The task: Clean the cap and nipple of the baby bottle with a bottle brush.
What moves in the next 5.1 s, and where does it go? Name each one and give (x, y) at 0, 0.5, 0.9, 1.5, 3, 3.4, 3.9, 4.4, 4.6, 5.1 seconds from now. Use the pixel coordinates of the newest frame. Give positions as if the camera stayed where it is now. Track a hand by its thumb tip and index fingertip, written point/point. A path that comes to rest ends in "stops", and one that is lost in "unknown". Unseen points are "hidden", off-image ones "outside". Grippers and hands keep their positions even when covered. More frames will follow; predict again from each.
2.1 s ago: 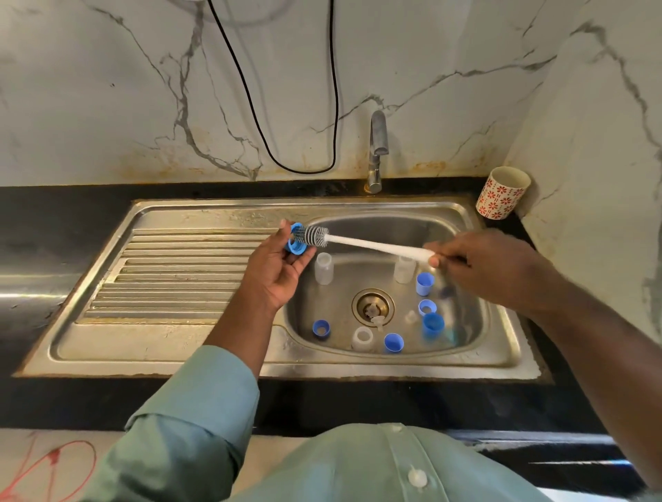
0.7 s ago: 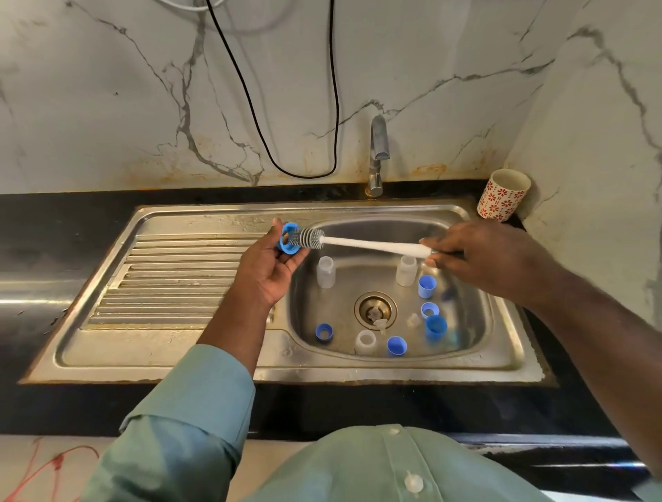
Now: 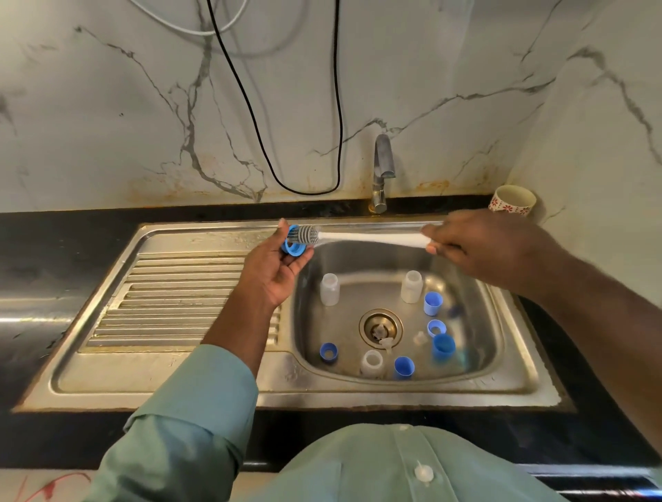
white bottle brush with grey bristles: (398, 239) (405, 229) (405, 261) (398, 293) (436, 243) (392, 271) (299, 266) (330, 271) (321, 263) (372, 239)
sky-blue bottle screw ring: (294, 241) (302, 240) (306, 234) (307, 243) (304, 233) (287, 225) (256, 228) (260, 219) (285, 212) (309, 205)
left hand: (288, 225)/(297, 232) (299, 225)/(302, 229) (303, 222)/(299, 218) (304, 229)/(300, 225) (291, 216)/(308, 228) (279, 205)/(286, 217) (250, 212)/(266, 214) (269, 222)/(267, 219) (284, 223)/(284, 214) (304, 194)/(304, 196)
right hand: (429, 242)/(416, 232) (439, 223)/(425, 204) (435, 271)/(429, 271) (425, 304)/(425, 316) (457, 264)/(453, 243) (416, 293)/(405, 271) (312, 279)/(312, 288) (345, 287)/(339, 302) (336, 274)/(336, 283) (385, 254)/(372, 230)

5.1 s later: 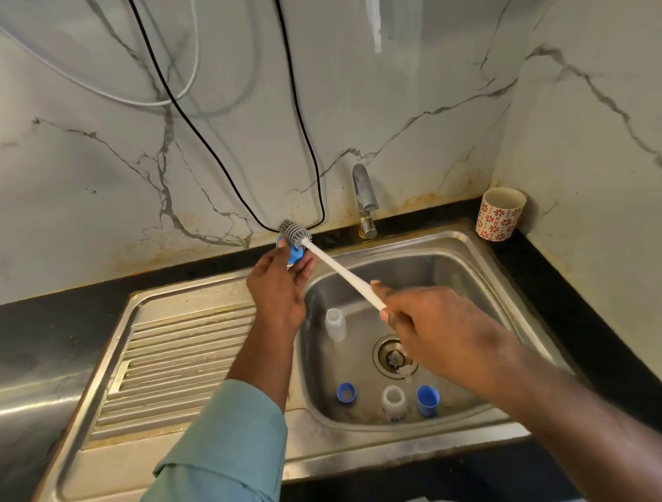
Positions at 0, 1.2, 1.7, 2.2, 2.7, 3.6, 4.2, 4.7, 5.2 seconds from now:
white bottle brush with grey bristles: (364, 289) (383, 299) (353, 297) (342, 303) (348, 309) (354, 299) (363, 309) (351, 308) (361, 317)
sky-blue bottle screw ring: (295, 254) (315, 261) (292, 261) (300, 268) (313, 272) (319, 267) (310, 268) (308, 269) (320, 269)
left hand: (287, 244)/(289, 246) (322, 268)/(324, 268) (303, 268)/(299, 266) (309, 273)/(304, 277) (312, 282)/(310, 275) (315, 273)/(315, 270) (299, 264)/(305, 263) (305, 254)/(306, 257) (318, 255)/(320, 260)
right hand: (381, 305)/(363, 278) (394, 314)/(381, 308) (364, 307)/(354, 306) (353, 315)/(348, 319) (355, 318)/(353, 333) (360, 309)/(352, 318) (368, 316)/(361, 308) (358, 319)/(347, 304) (367, 330)/(358, 311)

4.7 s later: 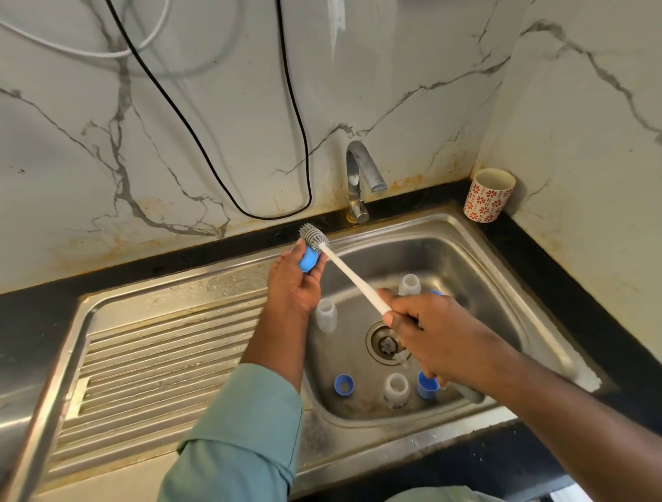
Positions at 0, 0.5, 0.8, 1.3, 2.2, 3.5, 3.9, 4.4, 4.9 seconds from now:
white bottle brush with grey bristles: (376, 300) (386, 308) (387, 302) (384, 308) (372, 304) (369, 322) (367, 312) (373, 317) (376, 334)
sky-blue bottle screw ring: (308, 259) (320, 258) (318, 252) (307, 253) (309, 249) (283, 266) (284, 263) (301, 265) (291, 274)
left hand: (306, 242)/(303, 245) (319, 243)/(319, 248) (323, 242)/(317, 243) (310, 243)/(292, 243) (307, 237)/(300, 243) (273, 248)/(281, 245) (267, 242)/(285, 250) (284, 245)/(303, 257) (278, 254)/(300, 265)
right hand: (388, 311)/(370, 295) (397, 323)/(381, 302) (397, 312)/(382, 293) (394, 322)/(380, 323) (382, 317)/(374, 326) (388, 340)/(363, 311) (386, 327)/(363, 301) (391, 332)/(366, 310) (397, 351)/(370, 322)

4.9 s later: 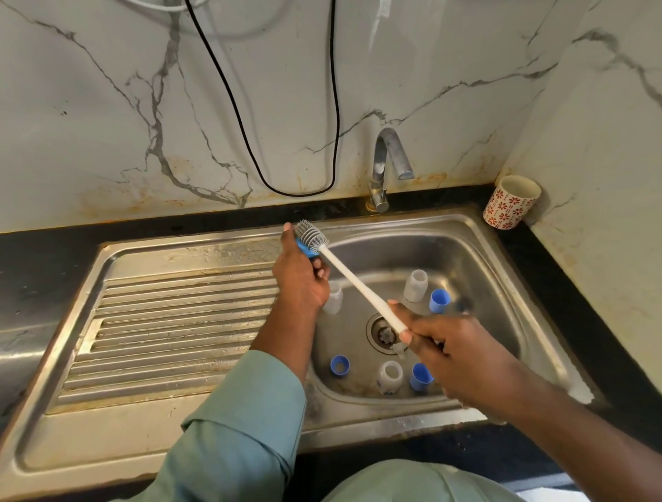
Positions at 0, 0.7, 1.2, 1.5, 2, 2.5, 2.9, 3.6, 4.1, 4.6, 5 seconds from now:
white bottle brush with grey bristles: (386, 312) (434, 295) (480, 286) (489, 280) (503, 286) (510, 301) (457, 316) (446, 298) (444, 301) (434, 313) (447, 299)
sky-blue bottle screw ring: (307, 248) (359, 251) (385, 294) stops
periwinkle-blue bottle screw ring: hidden hidden (452, 315) (452, 315) (452, 321) (435, 309) (364, 282) (346, 267) (339, 269) (330, 279) (342, 273)
left hand: (298, 227)/(318, 240) (359, 233)/(363, 238) (391, 301)/(388, 276) (397, 286)/(389, 258) (438, 313)/(437, 314) (429, 307)/(423, 313) (362, 287)/(358, 278) (342, 257)/(332, 258) (333, 257)/(317, 260) (325, 266)/(306, 272) (336, 261)/(327, 263)
right hand: (403, 330)/(382, 299) (444, 304)/(432, 296) (490, 301)/(482, 294) (498, 292)/(493, 272) (512, 297)/(505, 277) (519, 315)/(507, 290) (474, 326)/(451, 304) (471, 308)/(445, 295) (466, 312)/(463, 321) (452, 320)/(451, 331) (468, 306)/(460, 312)

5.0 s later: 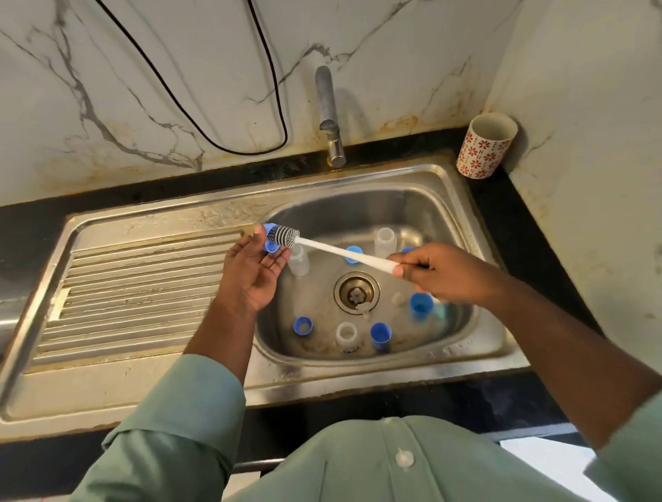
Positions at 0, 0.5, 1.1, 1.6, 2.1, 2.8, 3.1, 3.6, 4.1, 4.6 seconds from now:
white bottle brush with grey bristles: (376, 263) (373, 271) (374, 257) (363, 253) (383, 239) (331, 261) (309, 268) (306, 266) (351, 268) (315, 270)
periwinkle-blue bottle screw ring: (271, 238) (272, 228) (272, 225) (269, 229) (289, 236) (234, 217) (201, 222) (199, 227) (220, 226) (222, 221)
left hand: (262, 227)/(265, 228) (268, 218)/(264, 224) (266, 216)/(263, 218) (263, 214)/(260, 229) (285, 225)/(288, 231) (222, 207)/(228, 209) (196, 210)/(200, 214) (204, 216)/(198, 212) (223, 215)/(215, 212) (228, 209)/(233, 205)
right hand: (395, 269)/(391, 276) (401, 271)/(391, 284) (388, 261)/(380, 266) (382, 259)/(371, 241) (406, 243)/(400, 242) (346, 269)/(349, 282) (324, 273)/(335, 283) (324, 270)/(331, 288) (366, 287)/(358, 296) (331, 287)/(318, 267)

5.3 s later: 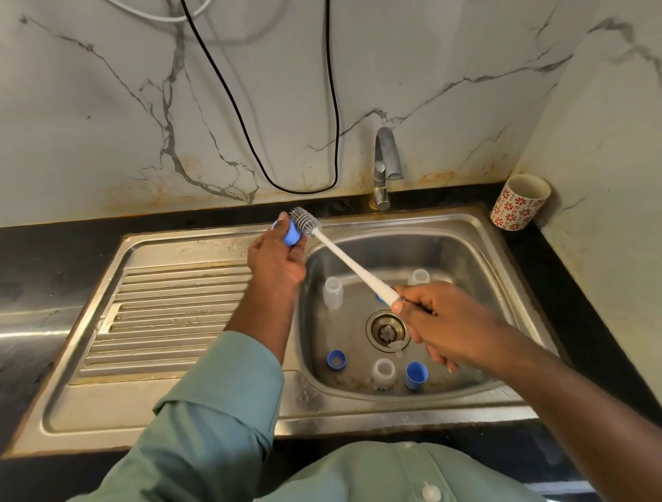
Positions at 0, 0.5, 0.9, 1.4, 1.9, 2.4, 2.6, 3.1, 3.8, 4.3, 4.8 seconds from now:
white bottle brush with grey bristles: (384, 291) (389, 288) (393, 284) (398, 290) (399, 289) (405, 296) (405, 293) (406, 278) (388, 285) (389, 304) (390, 298)
periwinkle-blue bottle screw ring: (289, 232) (305, 233) (323, 237) (313, 237) (318, 237) (315, 233) (317, 228) (323, 223) (316, 232) (297, 231) (299, 232)
left hand: (293, 216)/(284, 223) (306, 217)/(302, 223) (321, 224)/(316, 229) (310, 216)/(309, 224) (318, 224)/(319, 225) (325, 215)/(316, 217) (309, 209)/(321, 220) (326, 208)/(324, 216) (317, 219)/(319, 225) (303, 215)/(291, 218) (297, 215)/(291, 227)
right hand: (393, 302)/(385, 309) (400, 303)/(391, 305) (404, 300)/(396, 304) (409, 304)/(401, 314) (410, 305)/(405, 319) (414, 308)/(406, 317) (413, 308)/(406, 315) (417, 296)/(405, 294) (398, 299)/(392, 309) (398, 316)/(395, 332) (400, 310)/(392, 312)

